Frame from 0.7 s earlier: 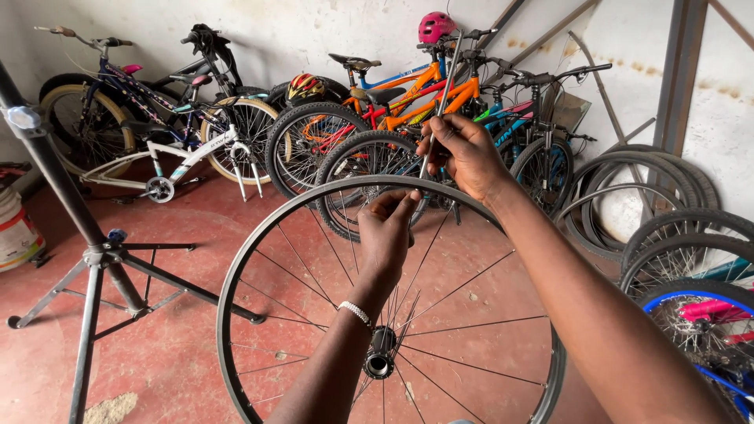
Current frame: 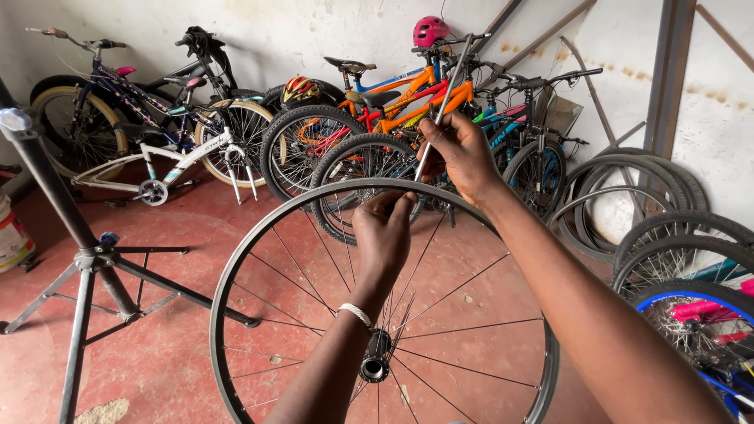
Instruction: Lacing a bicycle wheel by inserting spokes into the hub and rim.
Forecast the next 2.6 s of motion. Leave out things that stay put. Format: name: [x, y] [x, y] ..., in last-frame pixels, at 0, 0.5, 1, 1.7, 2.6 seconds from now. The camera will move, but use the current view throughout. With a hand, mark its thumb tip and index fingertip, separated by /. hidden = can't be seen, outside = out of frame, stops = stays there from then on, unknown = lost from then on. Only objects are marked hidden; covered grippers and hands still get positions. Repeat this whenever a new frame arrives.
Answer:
long thin metal rod tool: [443, 108] [443, 106] [445, 107] [447, 104] [455, 118]
right hand: [424, 120]/[429, 136] [430, 119]/[424, 132] [430, 121]/[424, 135] [434, 117]/[425, 133] [447, 123]/[437, 141]

